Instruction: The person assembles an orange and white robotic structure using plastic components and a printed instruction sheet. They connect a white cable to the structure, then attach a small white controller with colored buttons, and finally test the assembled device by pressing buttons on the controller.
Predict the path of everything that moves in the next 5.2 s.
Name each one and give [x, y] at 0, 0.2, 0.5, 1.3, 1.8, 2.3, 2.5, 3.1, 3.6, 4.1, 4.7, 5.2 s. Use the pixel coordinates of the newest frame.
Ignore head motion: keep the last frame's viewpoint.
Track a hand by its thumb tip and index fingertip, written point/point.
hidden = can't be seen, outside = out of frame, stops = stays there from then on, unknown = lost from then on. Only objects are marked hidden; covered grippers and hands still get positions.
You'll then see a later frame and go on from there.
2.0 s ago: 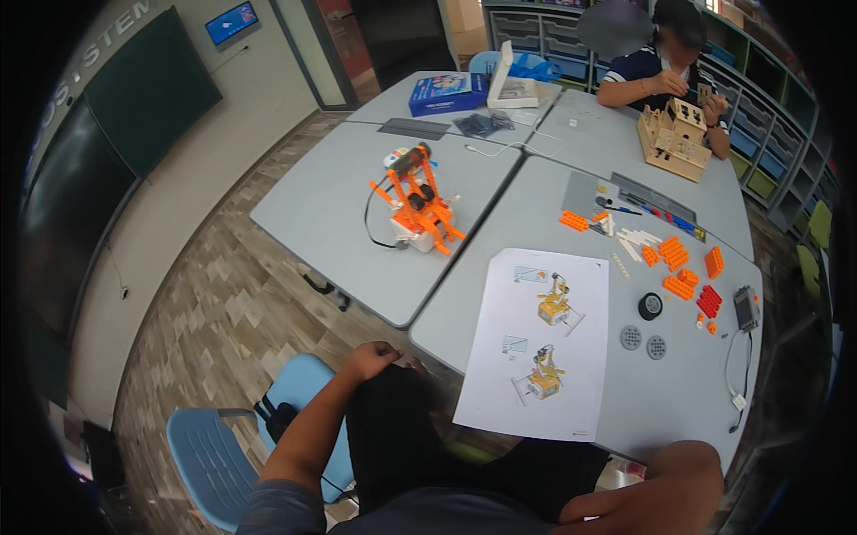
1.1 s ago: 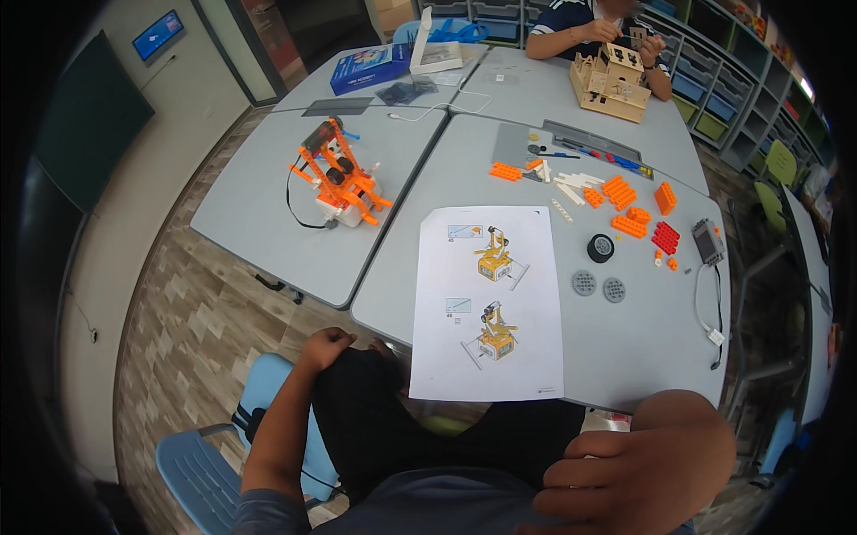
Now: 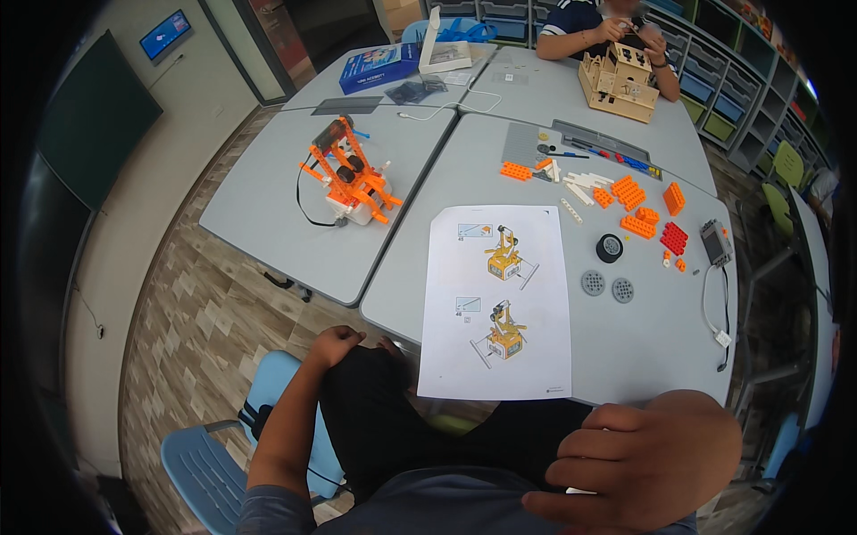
printed instruction booklet: [497, 300] [497, 300] [497, 300] [511, 345] [452, 328] [465, 344] [463, 355] [453, 307] [477, 273] [478, 280] stops
left hand: [362, 335]/[355, 339] [363, 334]/[354, 339] [379, 349]/[370, 348] [474, 398]/[468, 385] [246, 338]/[247, 339] [431, 348]/[412, 320] [421, 349]/[404, 340] [346, 415]/[323, 338] [420, 273]/[400, 229] [421, 284]/[398, 227] stops
right hand: [573, 533]/[554, 500] [568, 515]/[565, 487] [562, 284]/[575, 258] [612, 309]/[618, 271] [476, 288]/[467, 243] [475, 309]/[457, 293] [461, 317]/[451, 304] [525, 242]/[502, 199] [529, 223]/[520, 191] [537, 194]/[522, 189] [541, 194]/[529, 182] [538, 195]/[528, 181]

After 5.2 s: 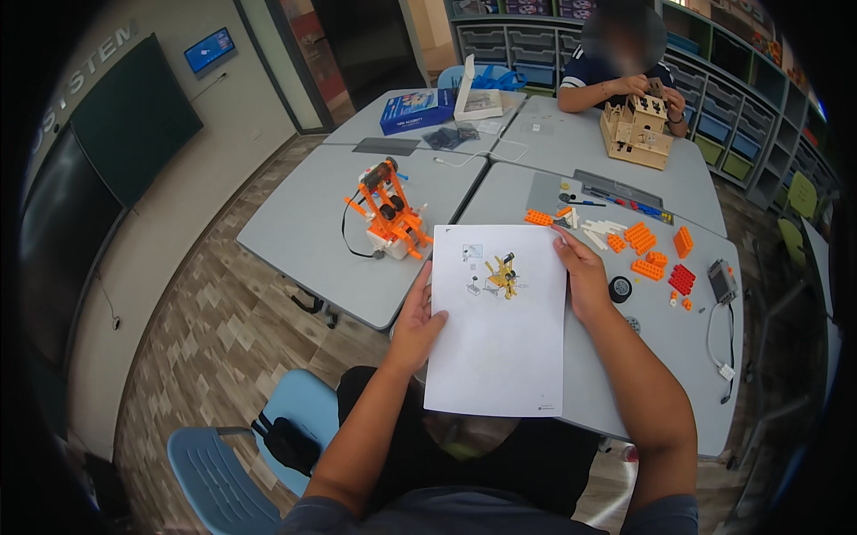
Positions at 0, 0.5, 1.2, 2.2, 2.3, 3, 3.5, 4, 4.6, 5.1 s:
printed instruction booklet: [497, 318] [496, 318] [495, 319] [496, 321] [496, 321] [496, 322] [500, 337] [494, 333] stops
white cable with connector block: [708, 342] [708, 342] [708, 342] [708, 342] [708, 342] [708, 342] [708, 342] [708, 342] [712, 365] [732, 326]
left hand: [447, 319]/[428, 264] [444, 314]/[427, 266] [444, 311]/[435, 273] [444, 311]/[440, 278] [444, 310]/[441, 279] [444, 312]/[443, 280] [436, 313]/[427, 276] [441, 316]/[446, 303] [443, 314]/[446, 307] [470, 318]/[469, 308]
right hand: [556, 240]/[548, 228] [556, 241]/[548, 228] [554, 242]/[547, 229] [553, 243]/[546, 231] [553, 243]/[546, 231] [553, 243]/[545, 232] [543, 254]/[547, 226] [810, 195]/[817, 178] [705, 377]/[717, 366] [728, 338]/[733, 311]

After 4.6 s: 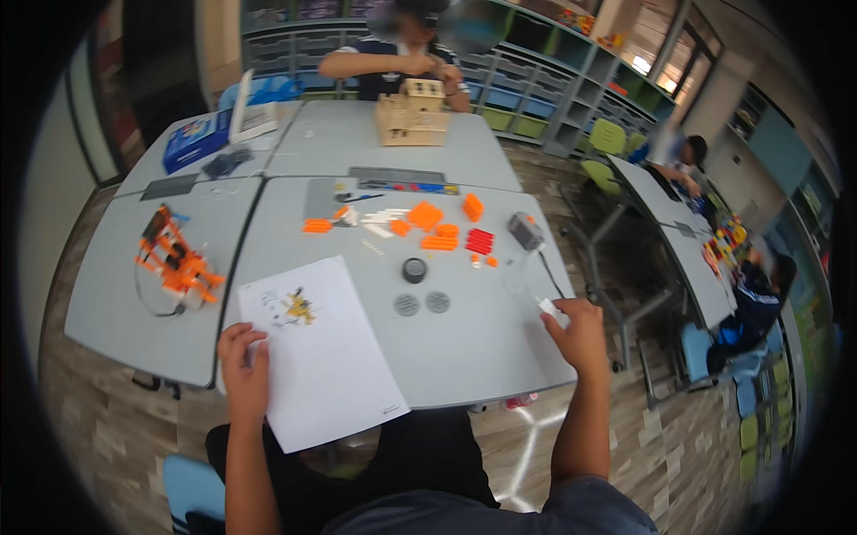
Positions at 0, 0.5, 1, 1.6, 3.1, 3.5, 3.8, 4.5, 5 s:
white cable with connector block: [549, 309] [553, 272] [332, 366] [353, 339] [310, 269] stops
left hand: [262, 348]/[261, 339] [287, 344]/[283, 333] [309, 371]/[330, 347] [152, 324]/[142, 311] [149, 293]/[171, 280] [151, 294]/[169, 283] [154, 292]/[172, 280] [152, 284]/[169, 274] [159, 283]/[175, 277]
right hand: [547, 321]/[555, 307] [554, 283]/[551, 258] [412, 371]/[394, 361] [329, 294]/[339, 292] [222, 289]/[227, 296] [220, 290]/[225, 294] [224, 291]/[227, 297] stops

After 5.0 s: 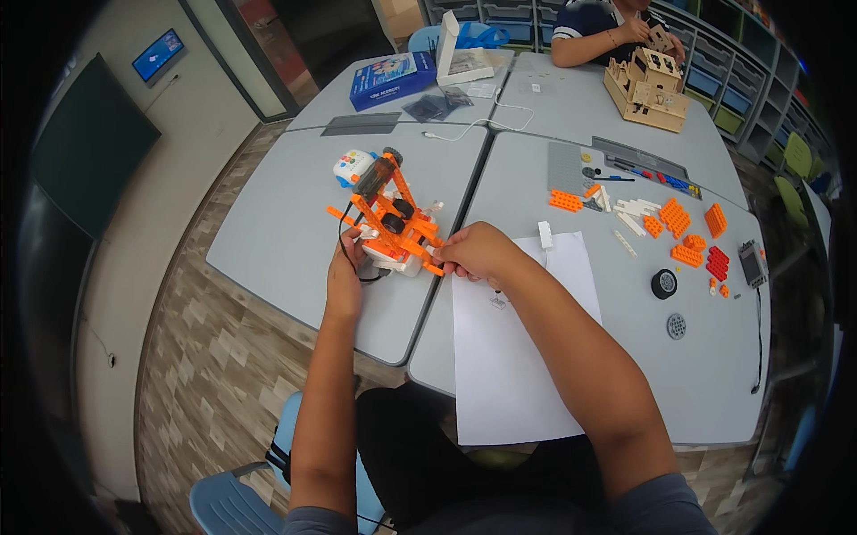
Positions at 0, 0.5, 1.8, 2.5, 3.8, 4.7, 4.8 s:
orange and white robot model: [388, 215] [387, 216] [386, 217] [384, 217] [372, 199] stops
white cable with connector block: [546, 247] [542, 248] [532, 253] [526, 256] [505, 233] [488, 250] [488, 249]
left hand: [342, 237]/[360, 229] [343, 235]/[359, 225] [411, 271]/[379, 222] [409, 272]/[377, 222] [402, 245]/[351, 213] stops
right hand: [435, 256]/[438, 263] [433, 254]/[436, 258] [423, 259]/[430, 263] [418, 256]/[426, 262] [550, 228]/[550, 222] [541, 262]/[554, 248] [544, 260]/[555, 247]

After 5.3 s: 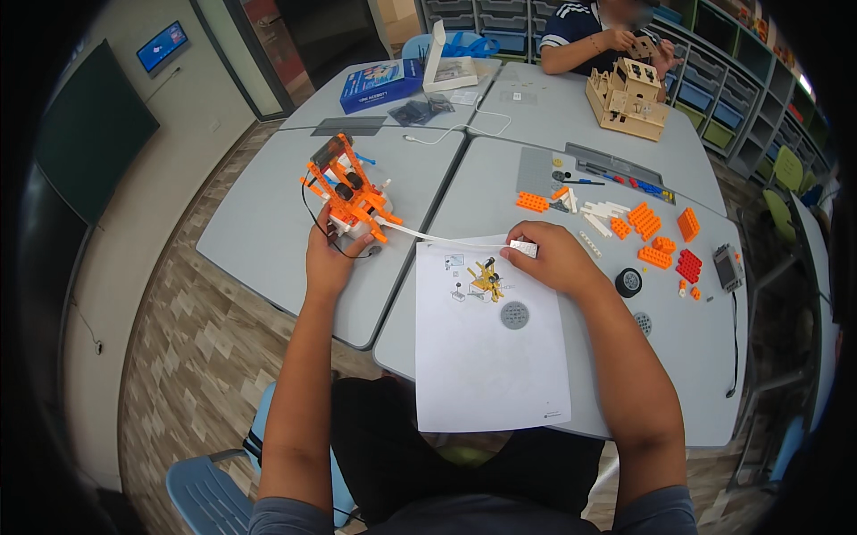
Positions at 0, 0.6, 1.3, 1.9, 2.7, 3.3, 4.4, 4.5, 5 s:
white cable with connector block: [451, 243] [452, 244] [448, 245] [448, 246] [442, 242] [428, 268] [449, 272] stops
black cable with gray connectors: [737, 342] [737, 342] [737, 342] [737, 342] [737, 342] [737, 342] [696, 362] [678, 360] [515, 305]
left hand: [370, 236]/[328, 204] [370, 237]/[329, 205] [372, 237]/[329, 205] [372, 237]/[329, 205] [298, 271]/[272, 243] [447, 275]/[465, 275] [481, 306]/[486, 278] stops
right hand: [505, 254]/[515, 246] [506, 253]/[514, 244] [510, 250]/[508, 234] [512, 252]/[509, 234] [500, 253]/[502, 237] [562, 343]/[569, 312] [635, 377]/[634, 365] [614, 363]/[610, 349] [515, 307]/[511, 292]

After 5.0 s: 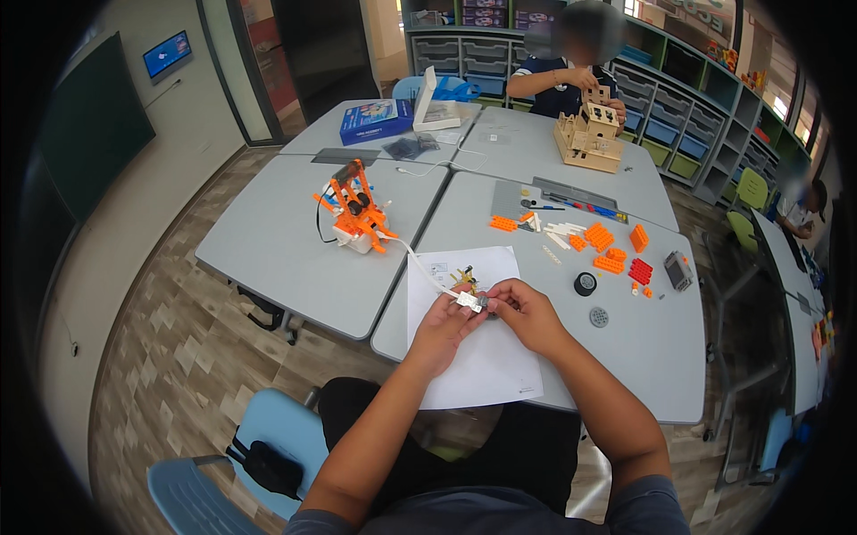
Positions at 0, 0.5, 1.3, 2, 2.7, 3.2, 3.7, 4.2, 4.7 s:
black cable with gray connectors: [490, 306] [489, 310] [566, 350] [564, 348] [569, 350] [489, 311] [494, 313] [520, 336] [514, 332]
left hand: [467, 308]/[469, 286] [469, 308]/[470, 286] [476, 314]/[472, 292] [468, 307]/[471, 290] [465, 304]/[475, 289] [466, 302]/[475, 288] [465, 302]/[474, 289] [462, 298]/[474, 295] [463, 298]/[473, 303]

